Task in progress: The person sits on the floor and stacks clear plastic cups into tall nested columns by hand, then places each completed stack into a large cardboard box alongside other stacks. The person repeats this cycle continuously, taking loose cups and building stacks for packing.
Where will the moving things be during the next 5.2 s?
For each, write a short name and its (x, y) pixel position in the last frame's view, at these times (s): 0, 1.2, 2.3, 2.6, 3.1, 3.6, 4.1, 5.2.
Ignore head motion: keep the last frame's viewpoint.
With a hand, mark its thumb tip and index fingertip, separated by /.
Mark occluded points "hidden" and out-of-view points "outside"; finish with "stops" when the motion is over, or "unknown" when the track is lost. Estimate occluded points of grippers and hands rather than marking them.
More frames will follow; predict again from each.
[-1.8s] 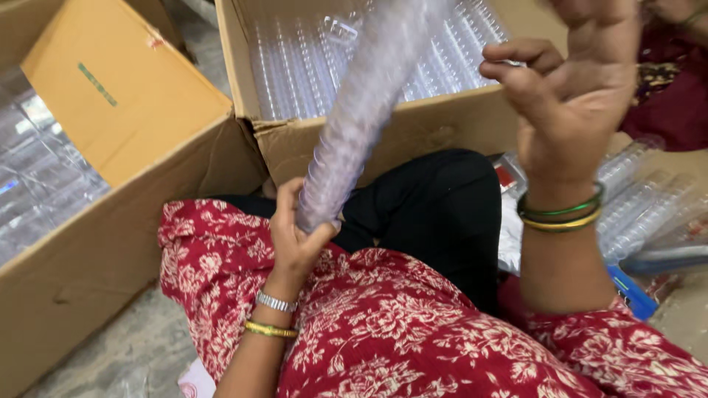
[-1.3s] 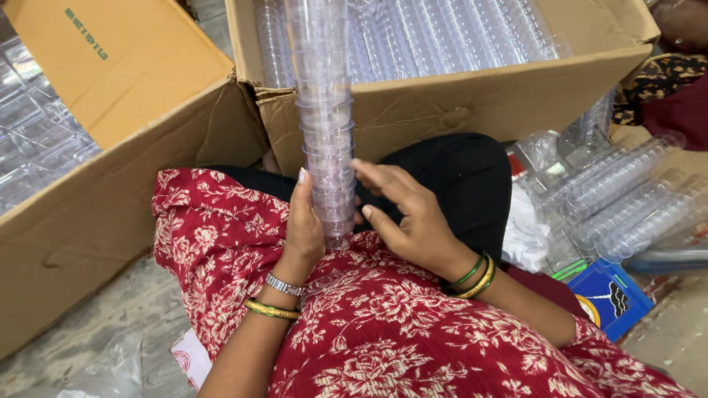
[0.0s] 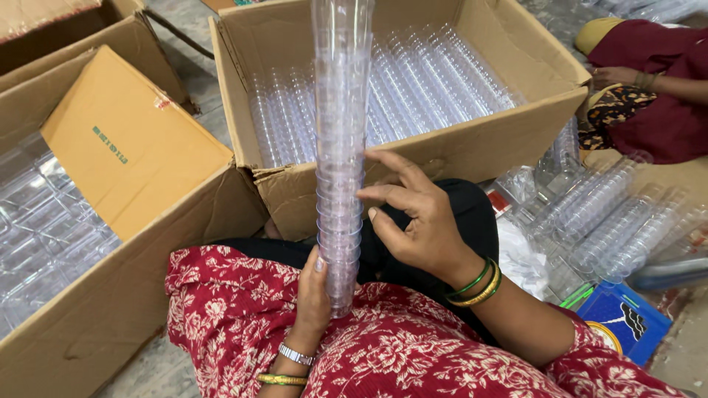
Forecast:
tall stack of clear plastic cups: (340, 199) (309, 218) (524, 170) (560, 181) (595, 194) (581, 175) stops
short stack of clear plastic cups: hidden (430, 55) (317, 120) stops
tall stack of clear plastic cups: hidden hidden hidden hidden hidden hidden (379, 131) (357, 56)
left hand: (319, 257)/(340, 245) (320, 259)/(295, 243) (430, 208)/(432, 178) (478, 226)/(460, 174) (329, 121)/(303, 93) (328, 139)/(304, 123) (331, 131)/(310, 122) (336, 115)/(316, 115)
right hand: (377, 213)/(362, 189) (389, 91)/(412, 68) (421, 237)/(434, 196) (461, 232)/(473, 205) (567, 239)/(603, 231) (476, 96)/(484, 80) (392, 143)/(407, 132) (355, 85)/(358, 80)

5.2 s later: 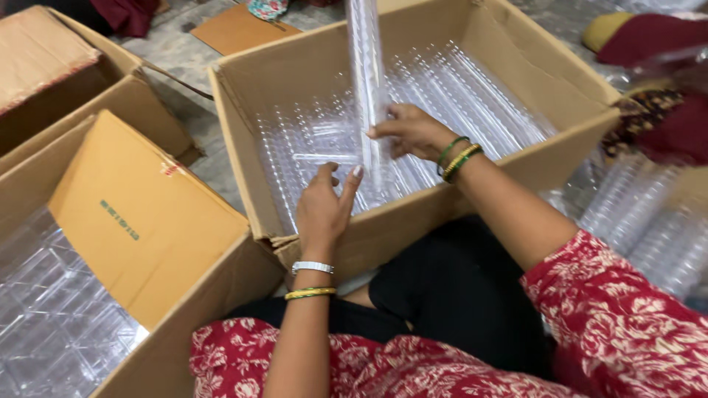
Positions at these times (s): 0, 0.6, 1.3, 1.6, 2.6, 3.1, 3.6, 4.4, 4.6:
tall stack of clear plastic cups: (371, 99) (347, 188) (339, 224) (344, 237) (339, 244) (346, 229) (359, 222) (405, 234) (412, 255)
left hand: (358, 172)/(334, 169) (386, 259)/(339, 216) (391, 306)/(350, 259) (396, 321)/(360, 265) (390, 315)/(357, 268) (389, 318)/(360, 274) (392, 321)/(364, 277) (380, 319)/(348, 282) (369, 311)/(329, 283)
right hand: (372, 132)/(373, 123) (389, 266)/(380, 198) (388, 309)/(368, 293) (394, 312)/(384, 308) (411, 297)/(402, 287) (412, 317)/(392, 311) (415, 283)/(397, 261) (450, 232)/(462, 190) (456, 230)/(465, 160)

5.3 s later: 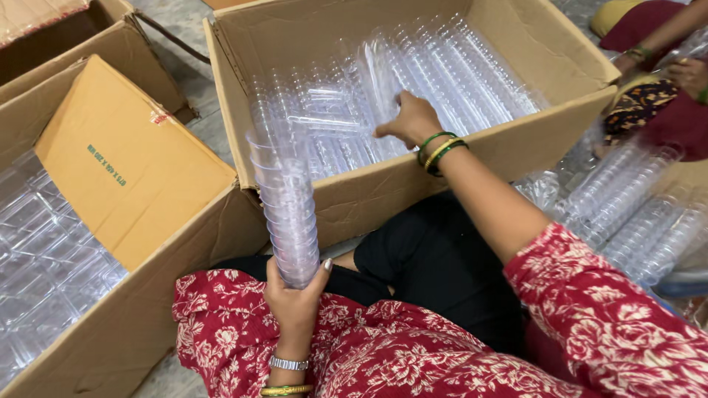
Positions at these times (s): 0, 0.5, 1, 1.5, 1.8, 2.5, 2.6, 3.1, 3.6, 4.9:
short stack of clear plastic cups: (324, 124) (324, 124) (324, 124) (324, 124) (324, 124) (324, 124) (324, 124) (313, 28) outside (348, 101)
tall stack of clear plastic cups: (288, 210) (396, 138) (626, 185) (605, 165) (605, 165) (605, 165) (605, 165) hidden hidden hidden
short stack of clear plastic cups: (379, 86) (371, 100) (362, 114) (362, 114) (362, 114) (287, 105) (271, 107) (285, 106) (322, 106) (355, 227)
left hand: (325, 263)/(297, 253) (414, 233)/(375, 182) (504, 322)/(511, 235) (310, 128)/(295, 113) (292, 139)/(288, 137) (320, 147)/(292, 133) (309, 144)/(280, 130) (305, 143)/(277, 123) (313, 148)/(284, 107) (326, 232)/(357, 221)
right hand: (380, 130)/(400, 105) (407, 241)/(418, 173) (577, 230)/(636, 220) (457, 119)/(462, 91) (356, 150)/(376, 105) (312, 113)/(305, 103) (307, 107)/(307, 105) (314, 76)/(327, 35) (354, 31)/(357, 4) (404, 246)/(381, 235)

